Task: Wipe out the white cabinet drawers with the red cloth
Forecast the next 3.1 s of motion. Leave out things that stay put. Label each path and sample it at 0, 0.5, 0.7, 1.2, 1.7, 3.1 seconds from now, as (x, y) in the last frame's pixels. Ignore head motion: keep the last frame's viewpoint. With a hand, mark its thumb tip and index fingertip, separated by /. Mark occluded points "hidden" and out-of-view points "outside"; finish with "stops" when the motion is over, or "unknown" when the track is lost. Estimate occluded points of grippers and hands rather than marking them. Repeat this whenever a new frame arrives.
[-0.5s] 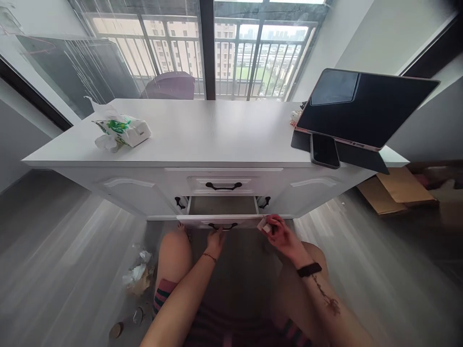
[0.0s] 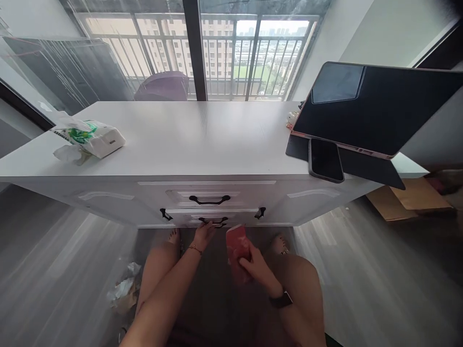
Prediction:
red cloth: (238, 253) (234, 255) (226, 275) (200, 330) (198, 339) (227, 316)
left hand: (213, 222)/(209, 222) (212, 221)/(218, 222) (216, 265)/(224, 259) (189, 312)/(193, 301) (195, 325)/(192, 312) (188, 301)/(185, 299)
right hand: (241, 260)/(237, 248) (241, 261)/(236, 251) (235, 280)/(231, 269) outside/(203, 319) outside/(208, 321) (231, 313)/(234, 318)

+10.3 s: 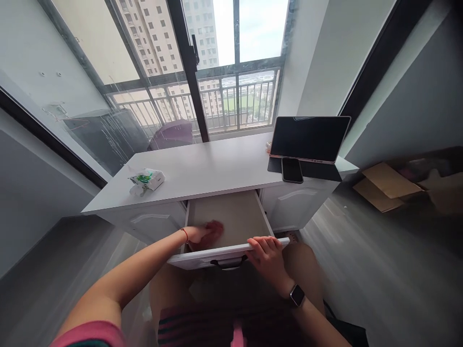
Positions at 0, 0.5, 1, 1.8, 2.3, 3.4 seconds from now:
red cloth: (212, 232) (171, 229) (169, 295) (228, 247) (264, 253) (210, 261)
left hand: (200, 242)/(214, 232) (165, 245)/(172, 216) (182, 302)/(157, 290) (231, 262)/(223, 248) (269, 266)/(279, 257) (207, 266)/(206, 253)
right hand: (247, 250)/(247, 242) (274, 249)/(268, 239) (274, 246)/(269, 237) (276, 244)/(272, 231) (279, 240)/(273, 231) (275, 242)/(272, 233)

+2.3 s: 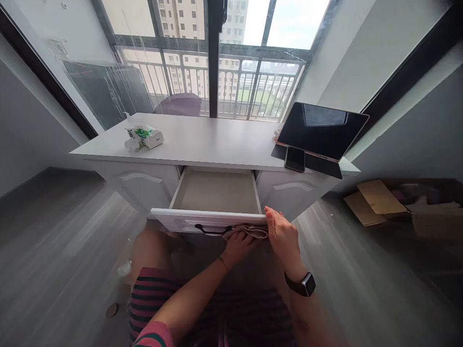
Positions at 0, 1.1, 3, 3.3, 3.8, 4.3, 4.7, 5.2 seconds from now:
red cloth: (248, 231) (194, 225) (197, 240) (200, 240) (202, 243) (212, 246) (213, 248) (207, 247)
white drawer with black handle: (213, 225) (213, 225) (217, 199) (219, 186) (217, 180) stops
left hand: (251, 243)/(261, 237) (191, 229)/(192, 218) (199, 236)/(200, 235) (202, 238)/(201, 235) (206, 242)/(204, 237) (210, 241)/(214, 241) (210, 242)/(212, 241) (207, 243)/(204, 239)
right hand: (268, 215)/(263, 208) (263, 217)/(262, 211) (216, 207)/(215, 205) (218, 192)/(217, 192) (216, 193)/(217, 183) (211, 249)/(213, 245) (214, 246)/(216, 242) (226, 221)/(225, 219)

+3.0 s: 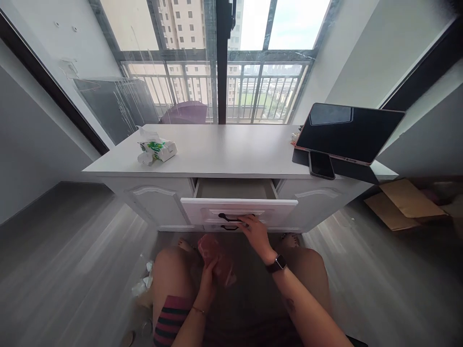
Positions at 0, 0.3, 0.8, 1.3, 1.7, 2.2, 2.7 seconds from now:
red cloth: (218, 259) (220, 259) (224, 263) (236, 267) (237, 268) (228, 266) (226, 261)
white drawer with black handle: (231, 227) (231, 227) (231, 227) (231, 227) (231, 227) (231, 227) (234, 209)
white drawer with black handle: (238, 213) (237, 198) (235, 191) stops
left hand: (220, 255)/(220, 252) (223, 256)/(221, 253) (228, 262)/(224, 255) (233, 260)/(237, 260) (233, 261)/(235, 259) (227, 261)/(224, 256) (228, 256)/(223, 251)
right hand: (238, 222)/(236, 220) (238, 205)/(235, 204) (236, 206)/(235, 195) (235, 270)/(237, 266) (239, 267)/(240, 262) (246, 234)/(244, 232) (236, 224)/(232, 215)

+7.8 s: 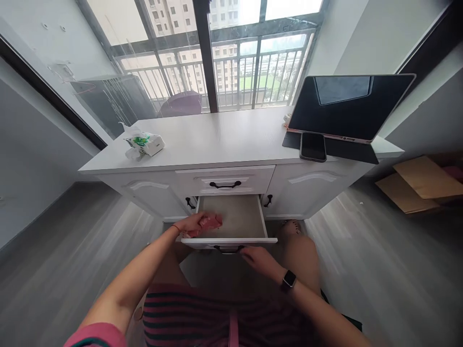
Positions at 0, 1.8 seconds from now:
red cloth: (205, 225) (248, 224)
white drawer with black handle: (229, 245) (229, 221)
left hand: (200, 227)/(205, 216) (250, 223)/(241, 221)
right hand: (244, 255)/(239, 253) (264, 210)/(262, 217)

